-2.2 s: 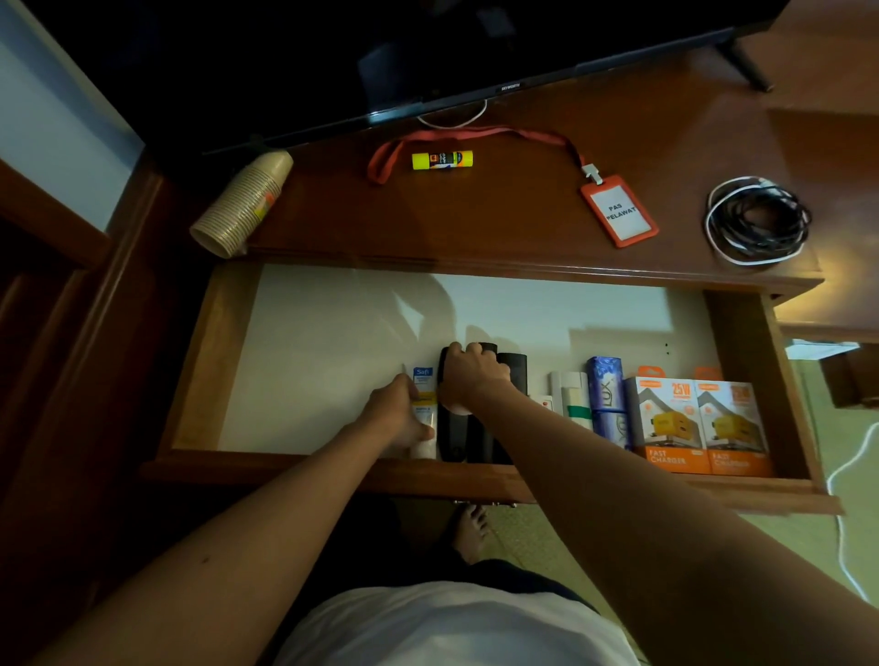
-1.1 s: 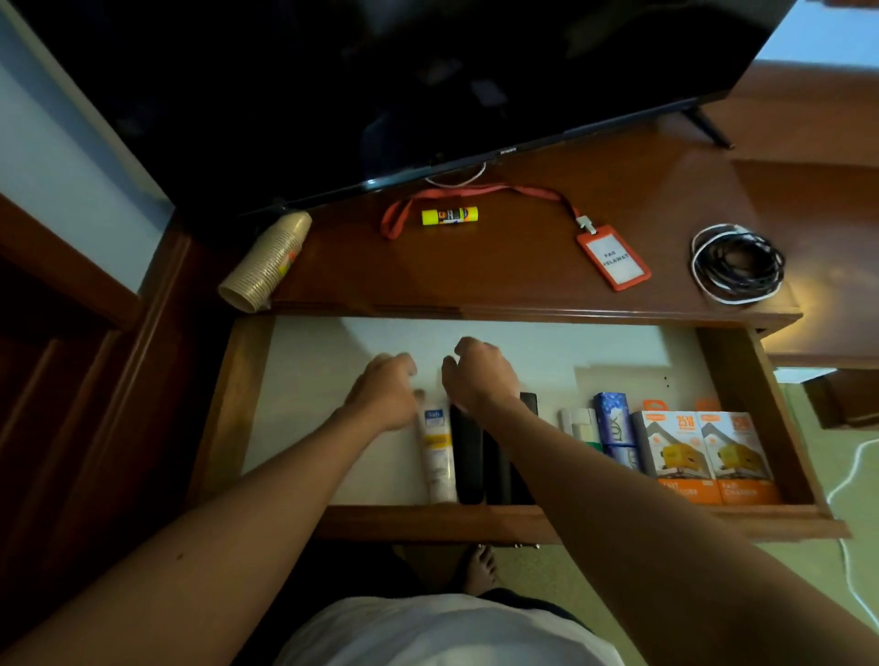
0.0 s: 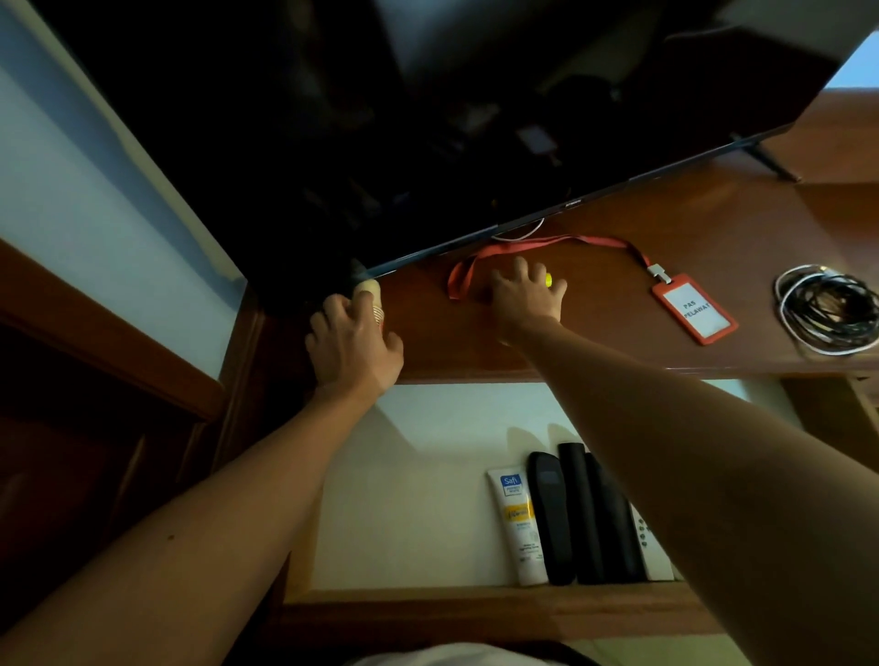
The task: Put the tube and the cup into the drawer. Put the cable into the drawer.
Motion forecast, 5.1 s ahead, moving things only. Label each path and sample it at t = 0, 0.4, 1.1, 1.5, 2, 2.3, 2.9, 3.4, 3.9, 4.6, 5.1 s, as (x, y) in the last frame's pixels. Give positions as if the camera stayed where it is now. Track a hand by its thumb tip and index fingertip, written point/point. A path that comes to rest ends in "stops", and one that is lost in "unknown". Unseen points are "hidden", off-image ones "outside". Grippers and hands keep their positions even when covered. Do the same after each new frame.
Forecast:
stack of paper cups: (353, 330) (378, 340) (444, 495) (453, 514) (458, 518) (474, 517) (474, 522) (489, 553) stops
yellow glue stick: (534, 280) (522, 349) (496, 484) (495, 535) (505, 552) (499, 545) (503, 549) (515, 557) stops
coiled black and white cable: (828, 309) (828, 309) (828, 309) (828, 309) (828, 309) (828, 309) (828, 309) (828, 309) (828, 309) (798, 319) (786, 333)
left hand: (392, 337)/(363, 297) (403, 351)/(375, 316) (469, 496)/(442, 467) (477, 516)/(448, 483) (463, 516)/(446, 486) (474, 519)/(458, 486) (482, 525)/(462, 481) (530, 472)/(531, 439) (686, 356)/(664, 308) (679, 337)/(636, 299) (681, 336)/(639, 296)
right hand: (507, 308)/(498, 275) (506, 333)/(505, 311) (494, 481)/(503, 469) (482, 506)/(491, 492) (505, 528)/(500, 508) (511, 526)/(506, 515) (505, 530)/(498, 506) (569, 471)/(563, 446) (774, 360)/(765, 352) (824, 299)/(830, 285) (824, 305)/(822, 288)

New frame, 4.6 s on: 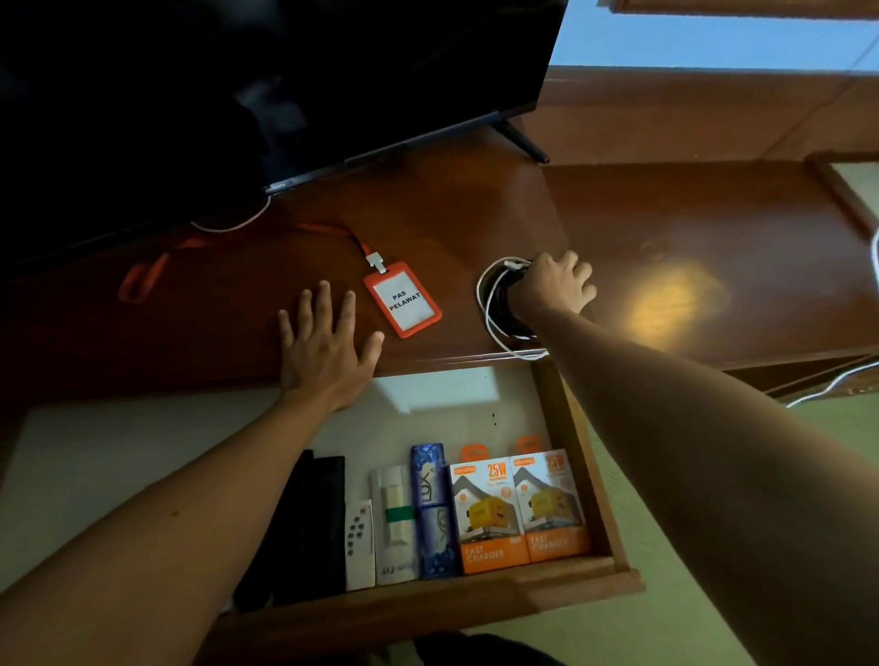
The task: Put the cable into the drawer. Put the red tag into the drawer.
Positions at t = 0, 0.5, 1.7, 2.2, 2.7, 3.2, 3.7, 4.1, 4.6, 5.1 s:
coiled black and white cable: (516, 305) (508, 319) (363, 449) (379, 412) (375, 419) (364, 421) (372, 422) stops
red tag with lanyard: (402, 299) (402, 299) (402, 299) (402, 299) (402, 299) (402, 299) (402, 299) (395, 292) (354, 314) (315, 267)
left hand: (376, 333)/(344, 292) (377, 331)/(345, 290) (328, 347)/(315, 303) (329, 347)/(315, 304) (329, 345)/(316, 302) (329, 347)/(316, 305) (329, 346)/(316, 303) (330, 347)/(316, 302) (278, 328)/(281, 267) (292, 313)/(308, 334)
right hand: (528, 284)/(541, 269) (531, 290)/(534, 272) (412, 445)/(410, 427) (420, 405)/(426, 392) (410, 417)/(426, 399) (381, 435)/(407, 387) (377, 354)/(388, 342) (387, 304)/(421, 280) (365, 325)/(361, 305) (326, 279)/(343, 262)

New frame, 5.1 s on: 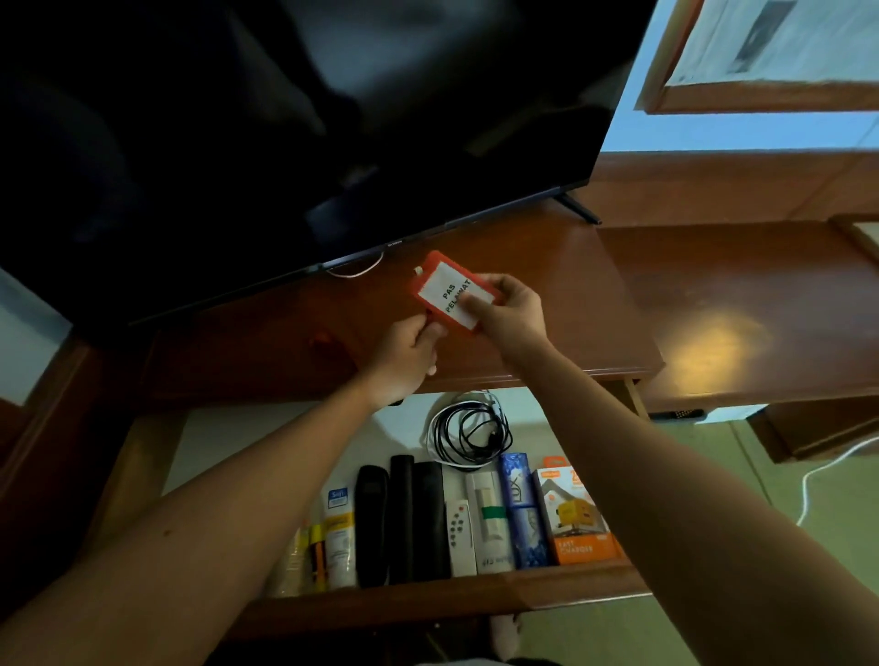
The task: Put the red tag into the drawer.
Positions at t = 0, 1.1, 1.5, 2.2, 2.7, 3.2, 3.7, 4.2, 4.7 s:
red tag with lanyard: (455, 291) (431, 294) (419, 354) (430, 304) (423, 355) (417, 375) (429, 385) (412, 372) (411, 420)
left hand: (437, 323)/(445, 341) (411, 325)/(419, 343) (410, 322)/(411, 323) (414, 344)/(419, 350) (419, 342)/(419, 345) (410, 367)/(404, 344) (417, 380)/(415, 372) (390, 370)/(397, 365) (346, 383)/(352, 371)
right hand: (462, 300)/(472, 289) (447, 288)/(456, 278) (436, 339)/(426, 332) (442, 294)/(454, 285) (433, 339)/(433, 330) (423, 366)/(421, 361) (425, 361)/(420, 384) (412, 360)/(412, 364) (419, 409)/(419, 411)

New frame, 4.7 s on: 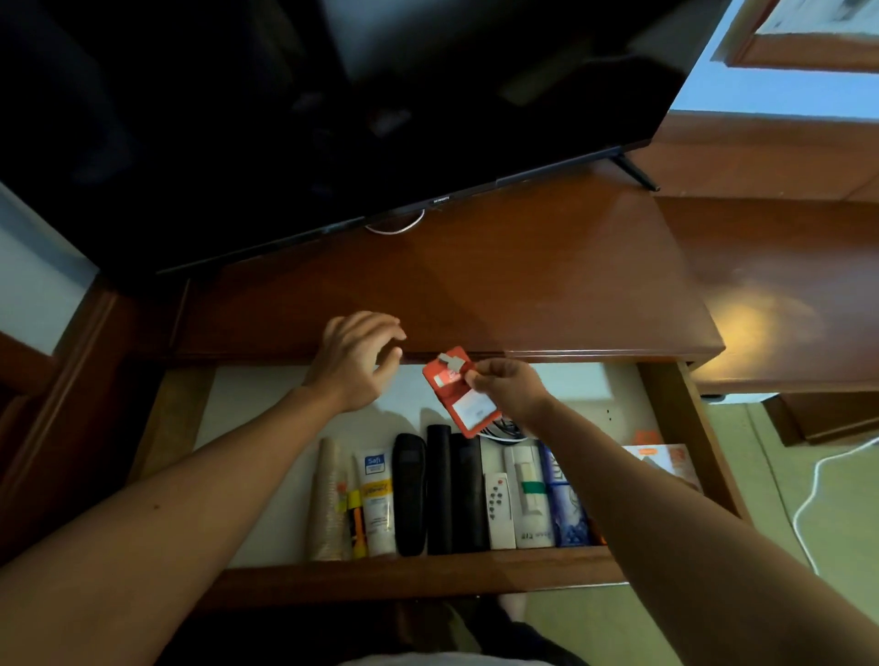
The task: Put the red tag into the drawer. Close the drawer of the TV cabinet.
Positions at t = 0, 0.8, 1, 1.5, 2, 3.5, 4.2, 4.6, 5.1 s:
red tag with lanyard: (463, 391) (378, 405) (385, 404) (380, 410) (382, 414) (401, 457) (401, 457) (401, 457) hidden
wooden drawer: (429, 474) (429, 474) (429, 474) (429, 474) (429, 474) (432, 467) (430, 462) (426, 425) (428, 387)
left hand: (396, 349)/(399, 336) (368, 327)/(352, 288) (369, 328)/(354, 290) (370, 327)/(354, 289) (370, 328)/(355, 290) (415, 593)/(393, 515) (409, 587)/(360, 503) (405, 508)/(356, 430) (411, 410)/(374, 345)
right hand: (468, 380)/(467, 382) (380, 394)/(379, 385) (386, 390)/(388, 382) (382, 397)/(382, 387) (381, 402)/(385, 389) (531, 568)/(536, 501) (530, 581)/(551, 503) (513, 504)/(537, 437) (502, 414)/(529, 343)

